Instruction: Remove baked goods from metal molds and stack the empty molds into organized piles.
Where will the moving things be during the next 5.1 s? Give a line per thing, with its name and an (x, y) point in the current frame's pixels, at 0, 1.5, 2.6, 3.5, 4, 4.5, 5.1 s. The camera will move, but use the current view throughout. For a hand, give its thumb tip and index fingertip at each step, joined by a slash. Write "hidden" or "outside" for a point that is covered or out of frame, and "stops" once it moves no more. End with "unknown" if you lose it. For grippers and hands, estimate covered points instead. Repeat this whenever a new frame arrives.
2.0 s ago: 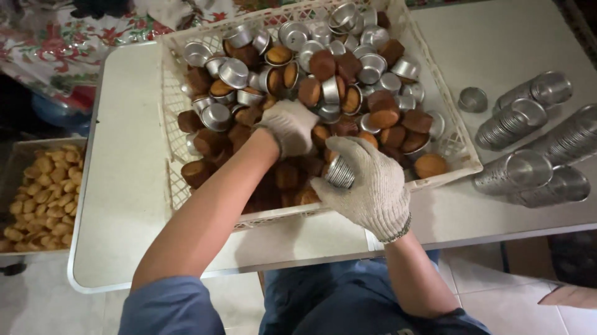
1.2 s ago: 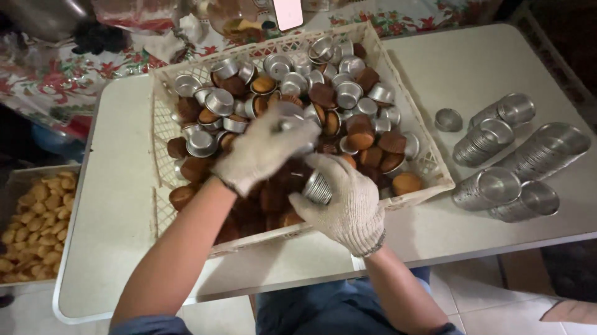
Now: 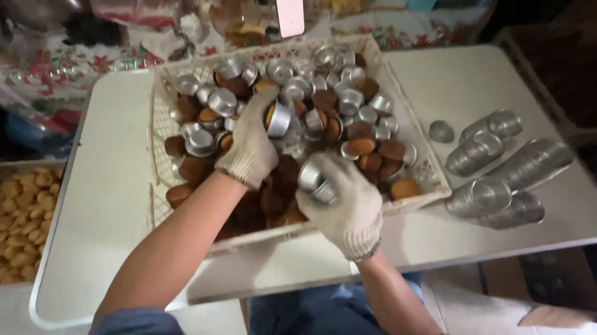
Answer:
stack of nested metal molds: (320, 186) (343, 196) (342, 178) (368, 162) (573, 197) (532, 195) (542, 200)
metal mold with golden cake: (278, 119) (330, 184) hidden hidden hidden hidden hidden
left hand: (278, 86)/(283, 98) (306, 111)/(309, 125) (338, 158)/(338, 148) (290, 146)/(307, 126) (311, 134)/(321, 162) (311, 139)/(321, 162) (304, 115)/(308, 131)
right hand: (299, 195)/(315, 160) (316, 185)/(334, 154) (319, 186)/(334, 151) (360, 185)/(370, 156) (531, 189)/(556, 210) (544, 199)/(532, 194) outside/(585, 209)

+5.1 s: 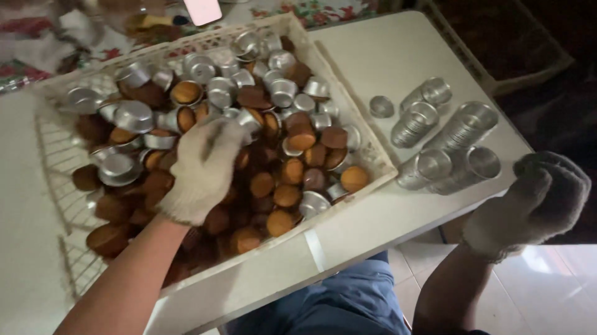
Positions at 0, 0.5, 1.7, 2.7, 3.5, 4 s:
second stack of nested metal molds: hidden hidden (237, 122) (234, 125) (231, 101) (235, 113)
left hand: (236, 126)/(246, 141) (197, 111)/(196, 111) (220, 127)/(209, 101) (216, 134)/(200, 121) (238, 123)/(214, 86) (135, 60)/(139, 68)
right hand: (530, 171)/(519, 175) (298, 158)/(295, 130) (243, 152)/(250, 127) (222, 158)/(228, 122) (219, 106)/(215, 64) (219, 133)/(220, 94)

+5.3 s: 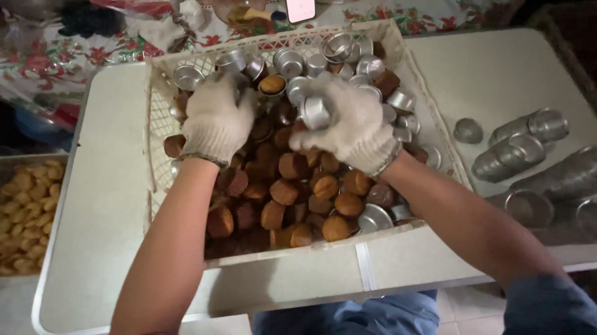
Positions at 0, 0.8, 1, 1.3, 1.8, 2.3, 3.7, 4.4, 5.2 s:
second stack of nested metal molds: (315, 112) (305, 129) (306, 137) (309, 142) (304, 104) (306, 123) (314, 101) (306, 119) (347, 72)
small metal mold: hidden hidden hidden hidden hidden hidden (247, 103) (282, 123) hidden
left hand: (247, 93)/(245, 92) (259, 145)/(264, 109) (256, 136)/(252, 108) (260, 140)/(243, 101) (282, 120)/(255, 138) (278, 115)/(282, 89) (241, 68)/(249, 70) (281, 89)/(284, 105) (302, 194)/(317, 165)
right hand: (283, 132)/(294, 95) (310, 151)/(309, 129) (315, 163)/(314, 136) (312, 163)/(309, 138) (292, 120)/(298, 85) (287, 162)/(282, 89) (291, 126)/(302, 77) (279, 139)/(290, 103) (331, 85)/(333, 40)

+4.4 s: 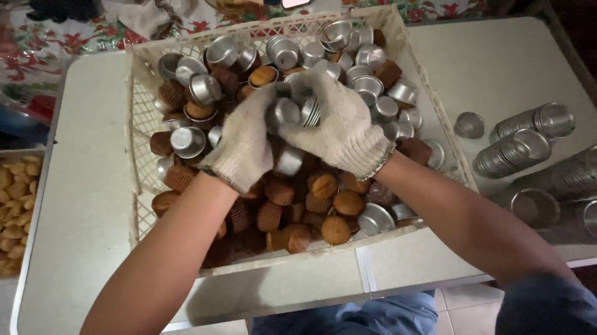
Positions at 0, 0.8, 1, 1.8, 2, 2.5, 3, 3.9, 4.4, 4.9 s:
second stack of nested metal molds: (310, 110) (360, 59) (359, 69) (301, 121) (304, 126) (306, 125) (313, 122) (307, 119) (292, 133) (305, 119)
small metal mold: hidden (314, 177) (251, 66) (280, 120) hidden hidden hidden hidden hidden hidden
small metal mold: hidden hidden hidden hidden hidden hidden hidden (256, 118) (254, 103) (252, 83)
left hand: (284, 76)/(286, 93) (304, 192)/(320, 160) (278, 95)/(265, 50) (272, 83)/(288, 69) (242, 69)/(308, 66) (102, 79)/(108, 90) (226, 102)/(218, 82) (263, 144)/(261, 105) (255, 106)/(253, 105) (244, 83)/(248, 81)
right hand: (280, 131)/(293, 92) (341, 74)/(347, 22) (329, 100)/(335, 52) (291, 137)/(282, 88) (277, 160)/(278, 92) (295, 140)/(300, 99) (294, 135)/(289, 92) (289, 144)/(291, 97) (285, 153)/(267, 129) (286, 130)/(281, 97)

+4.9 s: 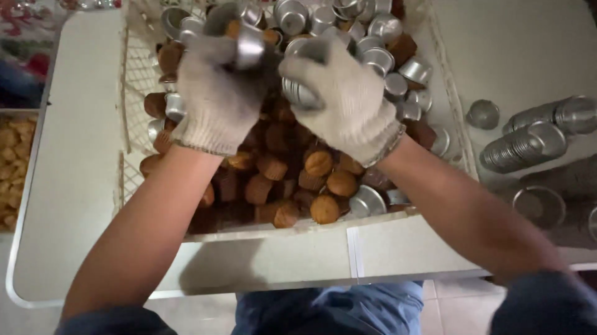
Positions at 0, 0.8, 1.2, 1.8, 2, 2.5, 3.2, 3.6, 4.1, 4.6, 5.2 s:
second stack of nested metal molds: (302, 91) (300, 97) (307, 87) (307, 89) (303, 96) (299, 101) (305, 91) (292, 114) (282, 125) (292, 95) (298, 80)
metal mold with brown cake: hidden hidden hidden hidden hidden hidden hidden (199, 121) (260, 115) (265, 83) (268, 59)
left hand: (240, 46)/(244, 44) (214, 86)/(215, 45) (191, 75)/(179, 90) (237, 106)/(216, 106) (220, 111)/(229, 84) (214, 117)/(245, 61) (211, 136)/(207, 76) (204, 99)/(199, 104) (254, 70)/(262, 80) (253, 66)/(254, 61) (273, 68)/(243, 35)
right hand: (282, 102)/(278, 65) (279, 110)/(277, 81) (275, 91)/(291, 37) (276, 103)/(285, 55) (273, 113)/(281, 61) (272, 118)/(272, 68) (274, 109)/(280, 60) (266, 143)/(262, 93) (258, 148)/(261, 96) (259, 114)/(264, 61) (276, 101)/(284, 44)

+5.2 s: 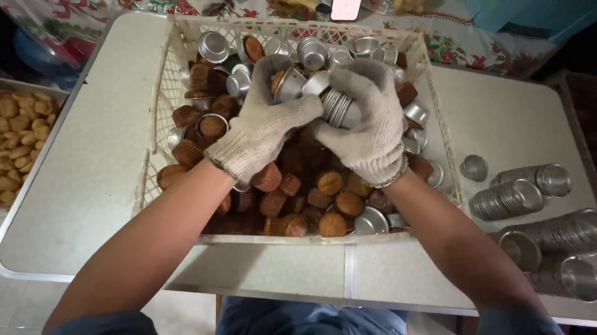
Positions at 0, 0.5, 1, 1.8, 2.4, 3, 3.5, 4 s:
second stack of nested metal molds: (340, 108) (339, 109) (338, 121) (373, 102) (340, 117) (354, 103) (319, 107) (456, 306)
metal mold with brown cake: (317, 87) (316, 107) (315, 123) (357, 92) hidden hidden hidden hidden
left hand: (320, 94)/(296, 64) (295, 86)/(292, 65) (294, 85)/(292, 53) (284, 70)/(271, 58) (310, 93)/(331, 75) (308, 110)/(326, 95) (299, 74)/(318, 67) (338, 131)/(334, 110)
right hand: (316, 122)/(336, 78) (312, 134)/(322, 88) (311, 143)/(318, 96) (322, 108)/(342, 76) (308, 128)/(320, 83) (328, 108)/(348, 70) (301, 134)/(320, 124) (448, 310)/(466, 295)

